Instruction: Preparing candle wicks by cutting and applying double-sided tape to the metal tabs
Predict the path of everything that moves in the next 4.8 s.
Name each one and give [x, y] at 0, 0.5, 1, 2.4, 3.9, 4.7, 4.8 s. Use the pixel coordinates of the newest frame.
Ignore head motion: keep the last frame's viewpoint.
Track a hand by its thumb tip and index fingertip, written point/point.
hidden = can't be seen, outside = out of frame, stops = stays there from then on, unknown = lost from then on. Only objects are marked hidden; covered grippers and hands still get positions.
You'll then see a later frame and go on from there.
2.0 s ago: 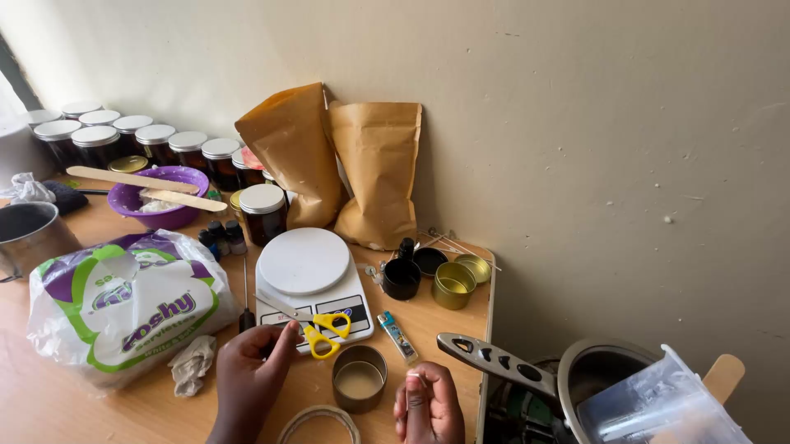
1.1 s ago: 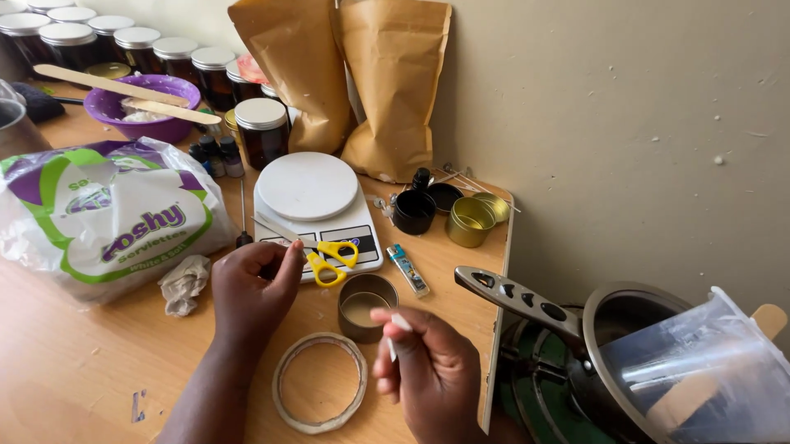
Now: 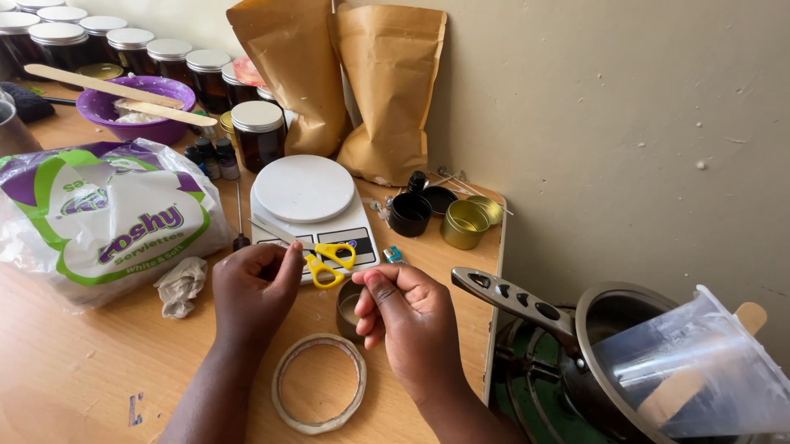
roll of white double-sided tape: [318, 382] [318, 382] [318, 382] [318, 382] [313, 371] [334, 261] [336, 265]
left hand: [298, 244]/[272, 287] [299, 242]/[278, 288] [300, 245]/[277, 289] [307, 247]/[293, 286] [265, 267]/[295, 251] [323, 258]/[340, 258] [333, 265]/[338, 251]
right hand: [370, 271]/[352, 280] [380, 262]/[356, 270] [392, 231]/[373, 245] [334, 355]/[379, 286] [321, 417]/[318, 418] [365, 270]/[378, 226] [372, 262]/[380, 225]

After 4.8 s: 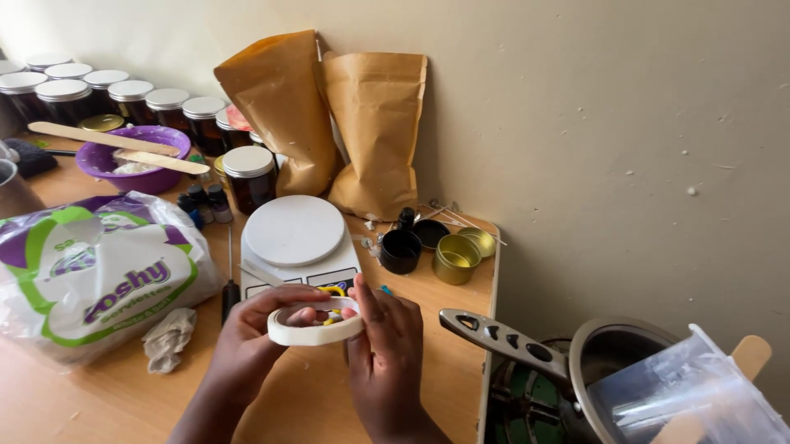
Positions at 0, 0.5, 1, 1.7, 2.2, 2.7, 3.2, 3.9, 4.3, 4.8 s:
roll of white double-sided tape: [316, 321] [335, 330] [320, 305] [313, 295] [313, 294] [313, 295] [312, 299] [328, 305] [319, 295] [331, 303]
left hand: [317, 315]/[324, 299] [302, 377]/[299, 360] [306, 341]/[293, 336] [305, 340]/[290, 335] [299, 338]/[282, 333] [301, 339]/[285, 332] [302, 339]/[288, 331] [315, 344]/[294, 335] [313, 338]/[296, 331] [321, 346]/[304, 338]
right hand: [353, 314]/[359, 278] [368, 302]/[368, 273] [364, 315]/[365, 292] [348, 316]/[348, 317] [367, 314]/[362, 307] [349, 318]/[349, 319] [339, 316]/[346, 317] [374, 317]/[368, 322] [359, 308]/[357, 305] [378, 336]/[371, 325]

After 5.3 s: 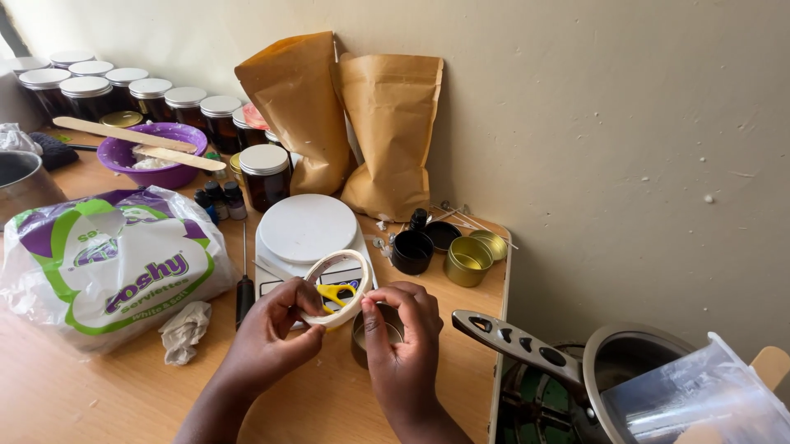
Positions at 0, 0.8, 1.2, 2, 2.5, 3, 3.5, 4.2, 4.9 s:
roll of white double-sided tape: [334, 289] [341, 292] [338, 283] [350, 310] [332, 290] [322, 281] [327, 284] [312, 277] [307, 273]
left hand: [319, 330]/[314, 319] [344, 325]/[346, 312] [339, 325]/[337, 309] [341, 342]/[338, 352] [351, 341]/[336, 335] [342, 324]/[332, 313] [336, 325]/[335, 312] [328, 312]/[326, 311] [313, 314]/[322, 306]
right hand: [367, 302]/[367, 300] [353, 316]/[355, 323] [374, 311]/[369, 315] [437, 168]/[434, 169] [386, 217]/[389, 231] [390, 320]/[390, 317] [449, 272]/[451, 269] [411, 357]/[404, 356] [380, 369]/[370, 368]

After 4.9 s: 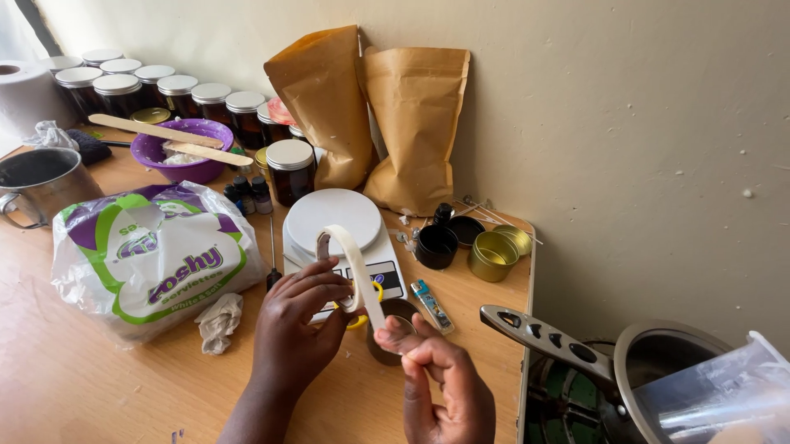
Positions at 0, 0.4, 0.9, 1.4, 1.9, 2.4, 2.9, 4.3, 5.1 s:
roll of white double-sided tape: [339, 268] [342, 266] [345, 261] [364, 272] [358, 272] [360, 274] [337, 266] [284, 244] [303, 251]
yellow-handled scissors: [355, 302] [355, 302] [355, 302] [355, 302] [355, 302] [355, 302] [355, 302] [342, 289] [399, 263]
left hand: [343, 308]/[352, 301] [334, 300]/[355, 296] [336, 293]/[355, 293] [351, 304]/[370, 306] [362, 309]/[370, 306] [365, 311]/[370, 307] [352, 299]/[358, 296] [312, 276]/[313, 270] [307, 275]/[312, 271]
right hand: [417, 363]/[406, 362] [413, 380]/[402, 398] [424, 296]/[413, 271] [408, 304]/[388, 278] [380, 321]/[393, 309] [377, 321]/[388, 308] [355, 346]/[357, 338] [344, 313]/[363, 304] [406, 318]/[417, 271]

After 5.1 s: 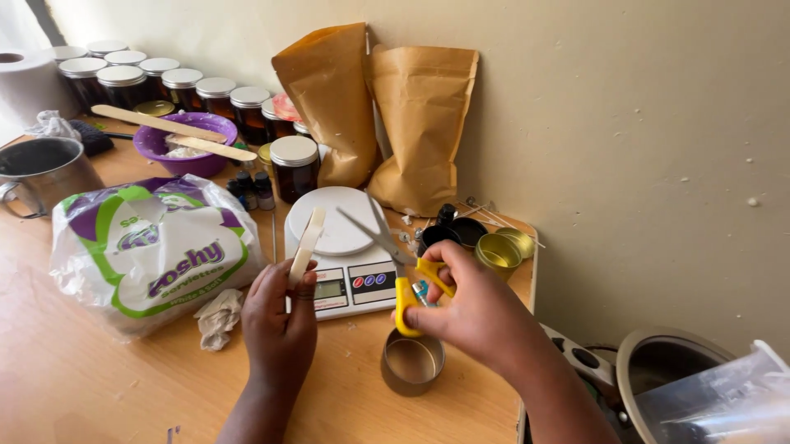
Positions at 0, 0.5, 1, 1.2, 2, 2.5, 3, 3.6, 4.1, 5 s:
roll of white double-sided tape: [306, 248] [317, 257] [331, 262] [332, 262] [321, 258] [322, 260] [327, 265] [308, 263] [284, 292] [280, 291]
yellow-handled scissors: [404, 263] [391, 328] [385, 314] [382, 315] [366, 320] [423, 300] [418, 303] [353, 339] [405, 305] [361, 338]
round bronze metal tin: [412, 360] [412, 360] [412, 360] [412, 360] [412, 360] [412, 360] [412, 360] [412, 360] [398, 369] [375, 381]
small piece of white tape: hidden hidden hidden hidden hidden [405, 249] [400, 242] [343, 269] [331, 273] [343, 293]
left hand: [309, 273]/[314, 268] [310, 275]/[314, 269] [324, 281]/[323, 276] [326, 282]/[324, 276] [314, 277]/[315, 274] [317, 279]/[322, 276] [332, 274]/[325, 273] [337, 285]/[338, 249] [321, 274]/[325, 262] [342, 294]/[340, 287]
right hand: [409, 319]/[421, 272] [407, 381]/[407, 339] [395, 361]/[397, 318] [391, 365]/[396, 332] [374, 368]/[383, 322] [407, 332]/[408, 320] [415, 334]/[406, 306] [337, 396]/[344, 339] [397, 354]/[410, 297] [342, 357]/[336, 295]

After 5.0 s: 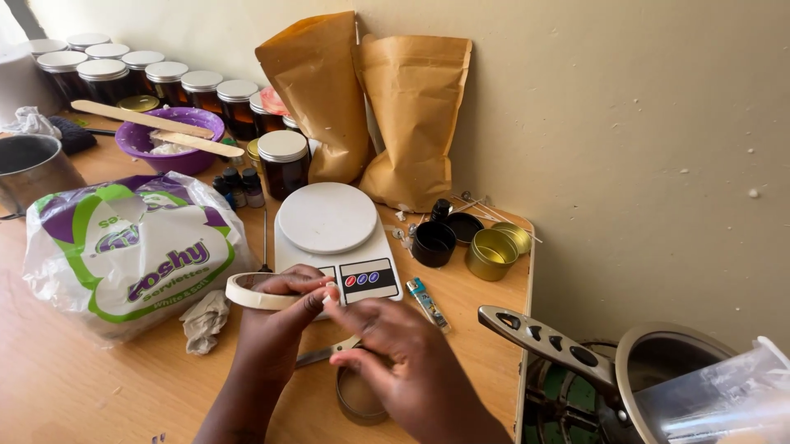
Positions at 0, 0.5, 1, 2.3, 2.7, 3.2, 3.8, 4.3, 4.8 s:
roll of white double-sided tape: [267, 291] [275, 290] [259, 284] [277, 286] [322, 287] [328, 282] [329, 274] [313, 272] [330, 281]
small piece of white tape: [332, 292] [341, 310] [394, 249] hidden [393, 257] [398, 254] [426, 239] [434, 252] [434, 252]
left hand: [332, 293]/[330, 286] [342, 301]/[350, 313] [302, 287]/[337, 286] [336, 300]/[344, 322] [346, 302]/[342, 325] [355, 296]/[347, 303] [356, 304]/[357, 298] [346, 292]/[340, 287] [347, 311]/[337, 313]
right hand: [331, 359]/[323, 295] [344, 312]/[331, 299] [401, 266]/[389, 254] [421, 260]/[426, 227] [397, 255]/[393, 257] [405, 256]/[399, 245] [427, 272]/[439, 233] [346, 298]/[351, 285] [324, 312]/[335, 306]

